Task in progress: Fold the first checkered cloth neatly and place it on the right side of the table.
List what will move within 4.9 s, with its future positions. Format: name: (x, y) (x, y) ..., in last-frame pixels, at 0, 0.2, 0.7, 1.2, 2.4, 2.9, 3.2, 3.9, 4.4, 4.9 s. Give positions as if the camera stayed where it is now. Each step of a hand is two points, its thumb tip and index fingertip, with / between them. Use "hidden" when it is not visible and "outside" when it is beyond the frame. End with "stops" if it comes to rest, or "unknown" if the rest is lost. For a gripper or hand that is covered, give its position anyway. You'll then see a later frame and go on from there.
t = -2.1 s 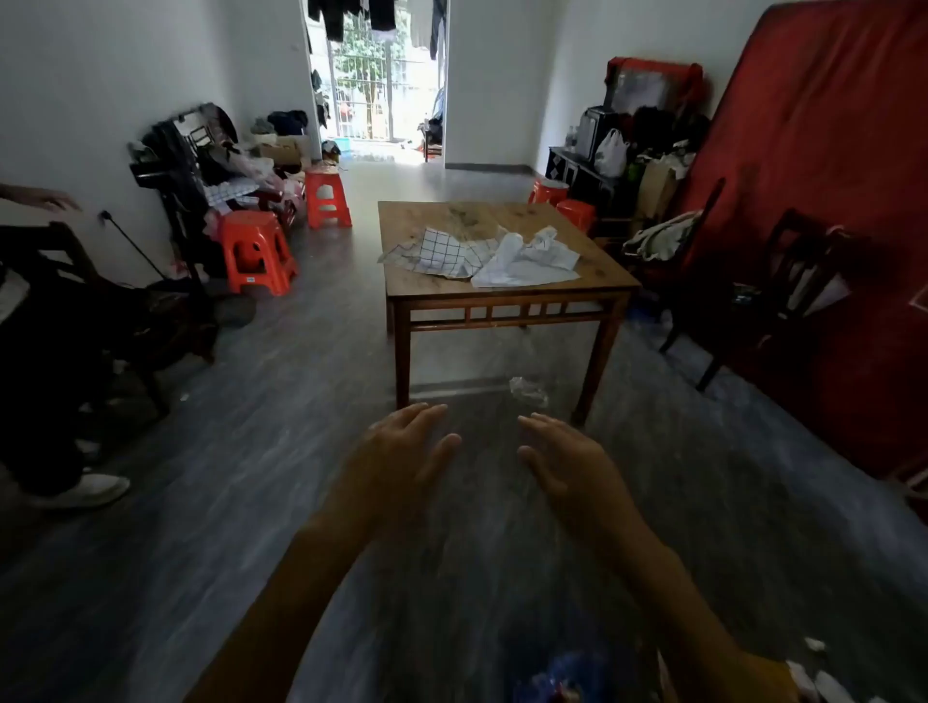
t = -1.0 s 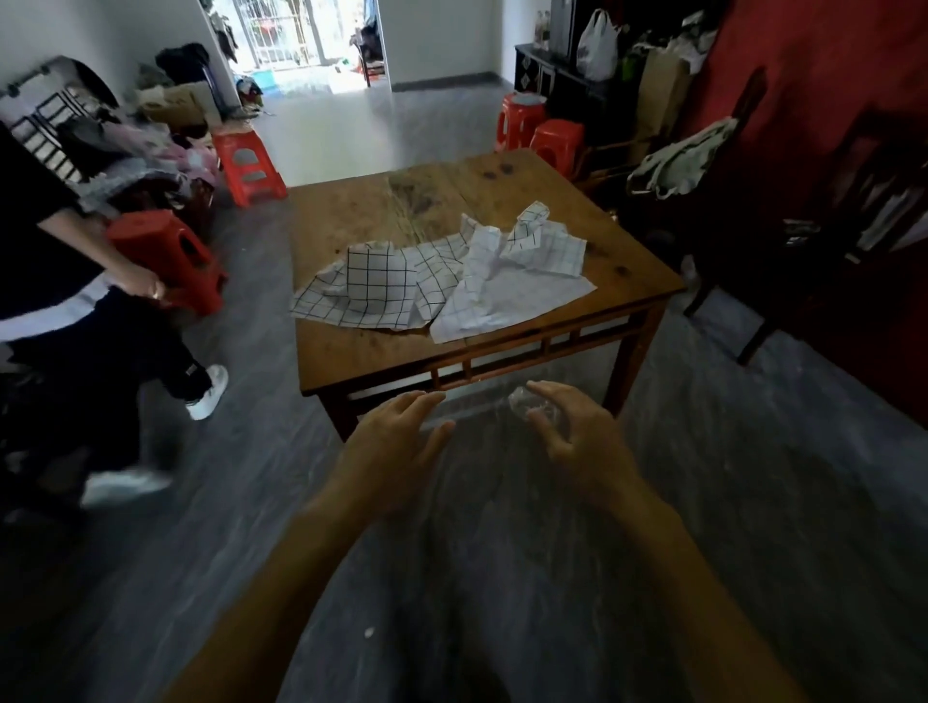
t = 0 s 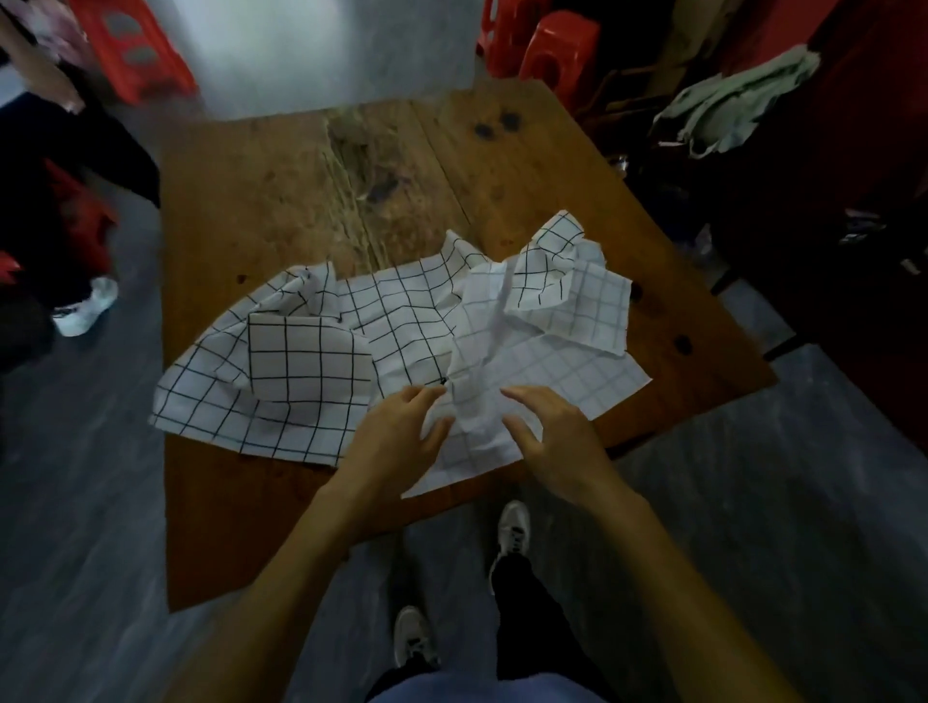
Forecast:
white checkered cloth: (568, 287) (568, 287) (568, 287) (571, 265) (572, 306) (585, 339) (641, 280) (651, 229) (616, 211) (575, 226)
left hand: (452, 415)/(446, 381) (489, 361)/(479, 335) (565, 290)/(554, 263) (550, 272)/(552, 262) (563, 223)/(566, 220) (612, 220)/(576, 178) (633, 164)/(619, 170) (574, 100)/(565, 96) (544, 79)/(537, 78) (512, 112)/(506, 116)
right hand: (504, 414)/(502, 384) (532, 353)/(526, 331) (577, 292)/(572, 278) (577, 279)/(582, 239) (575, 246)/(578, 221) (636, 182)/(630, 194) (708, 154)/(704, 159) (782, 81)/(769, 83) (722, 83)/(713, 81) (642, 137)/(634, 137)

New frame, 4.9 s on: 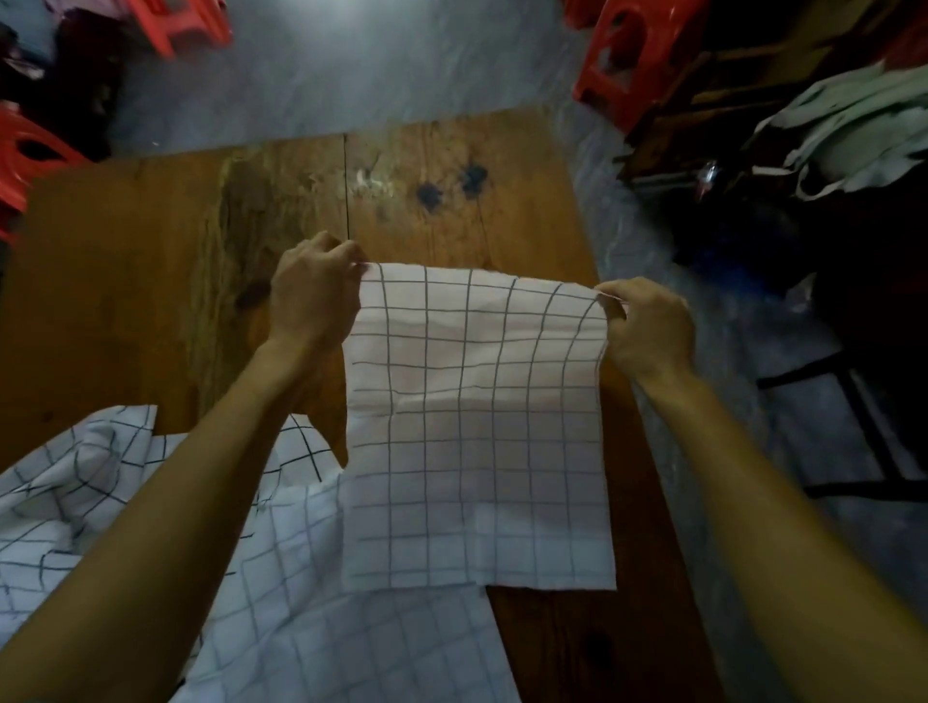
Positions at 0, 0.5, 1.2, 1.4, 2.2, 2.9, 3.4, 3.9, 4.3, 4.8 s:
white checkered cloth: (476, 420) (481, 437) (476, 476) (476, 481) stops
left hand: (364, 262)/(360, 262) (365, 379)/(364, 366) (381, 573)/(364, 542) (429, 487)/(399, 477) (451, 439)/(434, 394) (453, 437)/(436, 394) (466, 439)/(449, 397) (422, 431)/(390, 395) (461, 408)/(457, 386) (451, 405)/(462, 400)
right hand: (609, 299)/(597, 292) (595, 405)/(582, 385) (601, 584)/(594, 533) (569, 512)/(568, 466) (464, 437)/(479, 394) (458, 432)/(468, 397) (475, 437)/(478, 396) (526, 431)/(542, 396) (498, 402)/(500, 382) (487, 400)/(487, 399)

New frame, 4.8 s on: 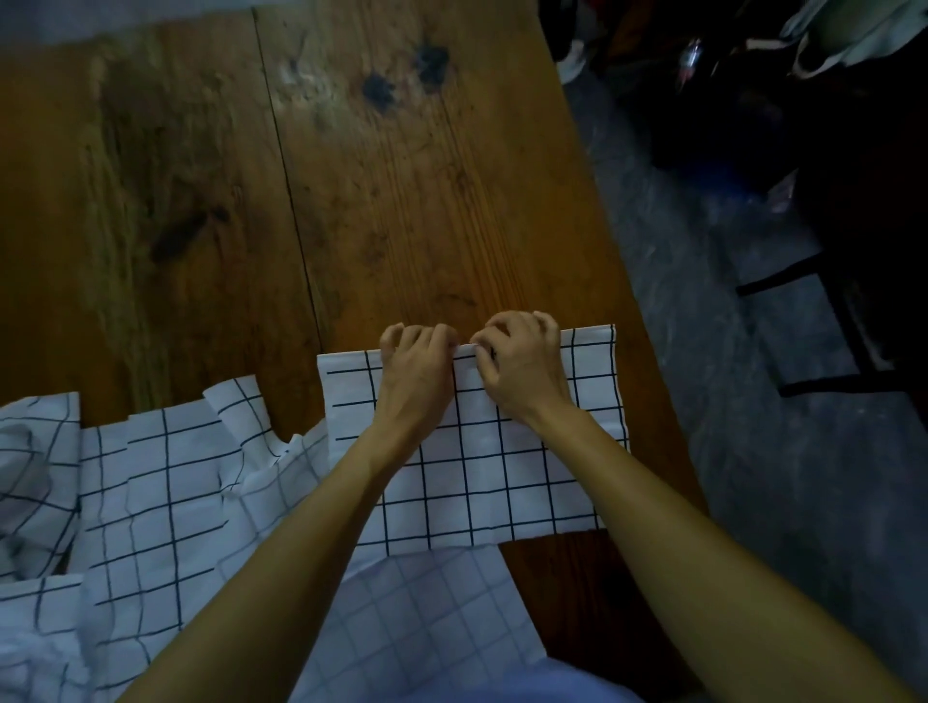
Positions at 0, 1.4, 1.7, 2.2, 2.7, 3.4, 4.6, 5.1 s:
white checkered cloth: (476, 439) (395, 654) (401, 680) (411, 666) (415, 593) (444, 687) (393, 655) (365, 661)
left hand: (438, 355)/(451, 347) (364, 532)/(371, 494) (356, 534)/(351, 500) (330, 528)/(338, 509) (305, 526)/(309, 515) (422, 507)/(407, 461) (344, 508)/(347, 471) (192, 509)/(196, 469)
right hand: (480, 345)/(479, 343) (376, 503)/(378, 422) (343, 526)/(353, 483) (399, 493)/(418, 484) (487, 422)/(498, 420) (417, 517)/(427, 493) (393, 533)/(414, 484) (452, 540)/(463, 477)

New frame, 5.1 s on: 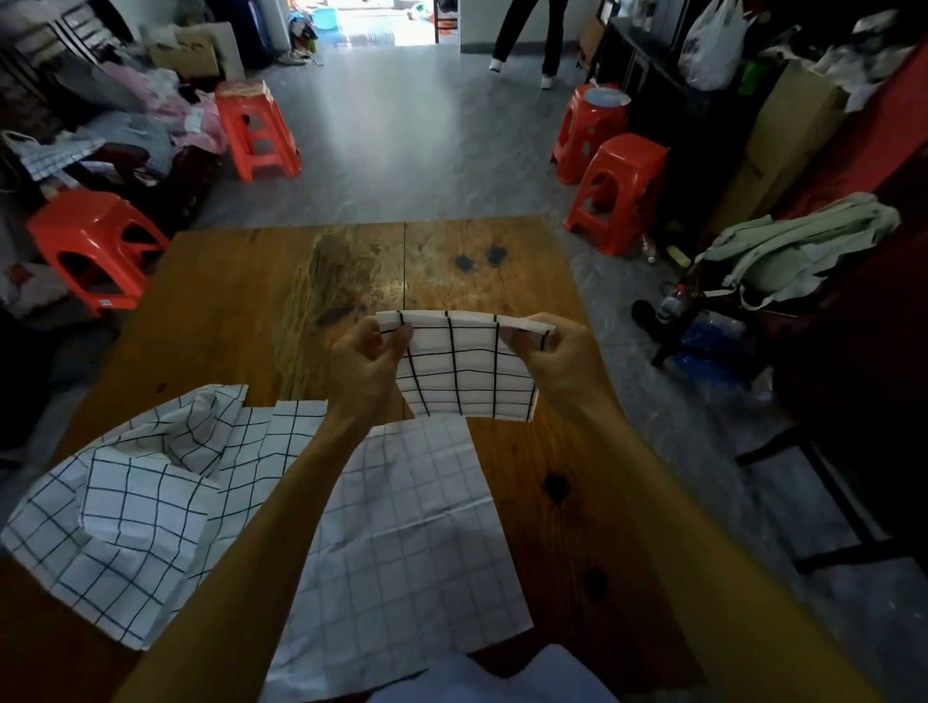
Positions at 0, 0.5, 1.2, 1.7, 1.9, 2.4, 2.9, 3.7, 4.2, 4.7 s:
white checkered cloth: (464, 365) (472, 375) (477, 375) (476, 385) (464, 392) (448, 405) (486, 383) (494, 383) (463, 395) (457, 411)
left hand: (406, 328)/(405, 323) (411, 330)/(410, 322) (416, 334)/(416, 326) (432, 339)/(435, 341) (441, 349)/(444, 339) (448, 349)/(449, 341) (428, 391)/(431, 388) (482, 354)/(480, 330) (429, 348)/(423, 342) (410, 354)/(414, 351)
right hand: (500, 326)/(502, 333) (513, 317)/(510, 313) (542, 316)/(530, 321) (530, 319)/(559, 284) (435, 350)/(437, 317) (458, 325)/(455, 324) (512, 287)/(511, 288) (489, 321)/(489, 321) (511, 355)/(512, 356) (500, 361)/(502, 363)

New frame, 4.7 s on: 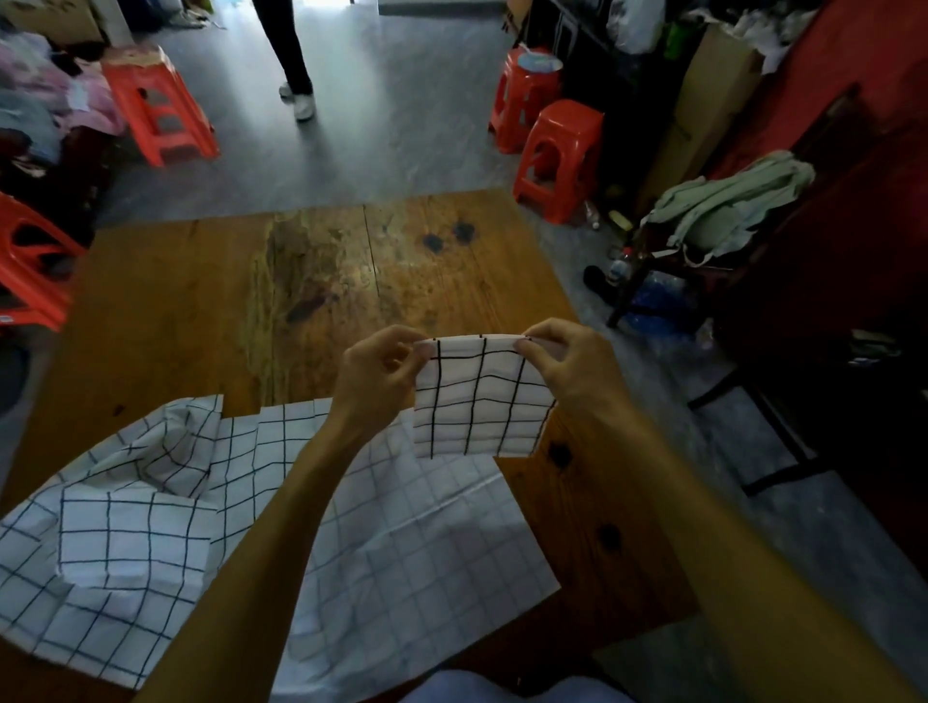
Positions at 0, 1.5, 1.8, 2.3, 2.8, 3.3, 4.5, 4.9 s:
white checkered cloth: (480, 396) (489, 386) (489, 386) (480, 391) (480, 381) (458, 330) (435, 394) (409, 376)
left hand: (428, 344)/(429, 340) (431, 392)/(437, 388) (451, 377)/(445, 371) (454, 375)/(438, 364) (457, 360)/(453, 348) (432, 319)/(430, 317) (439, 321)/(432, 330) (385, 296)/(379, 296)
right hand: (518, 341)/(519, 343) (503, 410)/(511, 402) (493, 389)/(494, 387) (484, 378)/(481, 369) (470, 369)/(473, 356) (482, 307)/(477, 311) (433, 345)/(431, 356) (468, 369)/(467, 383)

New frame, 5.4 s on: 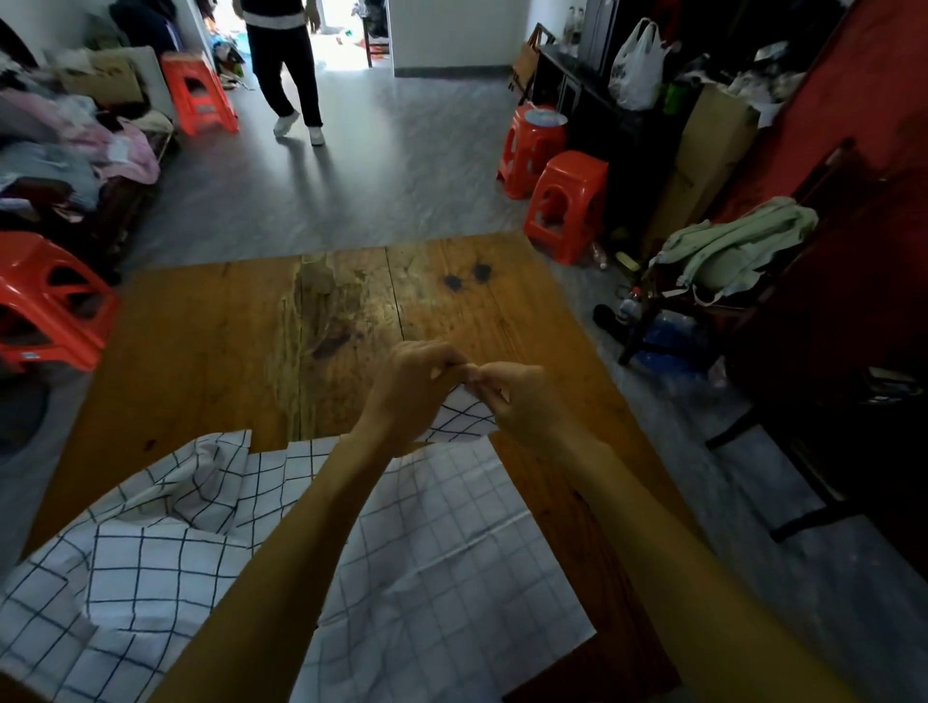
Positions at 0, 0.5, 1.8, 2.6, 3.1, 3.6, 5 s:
white checkered cloth: (457, 415) (446, 407) (579, 481) outside outside (794, 282) (504, 146)
left hand: (469, 368)/(467, 369) (422, 339)/(421, 338) (540, 446)/(541, 438) outside outside (771, 266)/(749, 259) (490, 158)/(477, 158)
right hand: (467, 385)/(459, 376) (515, 415)/(512, 429) (605, 462)/(604, 448) outside outside (799, 275)/(797, 264) (496, 139)/(487, 140)

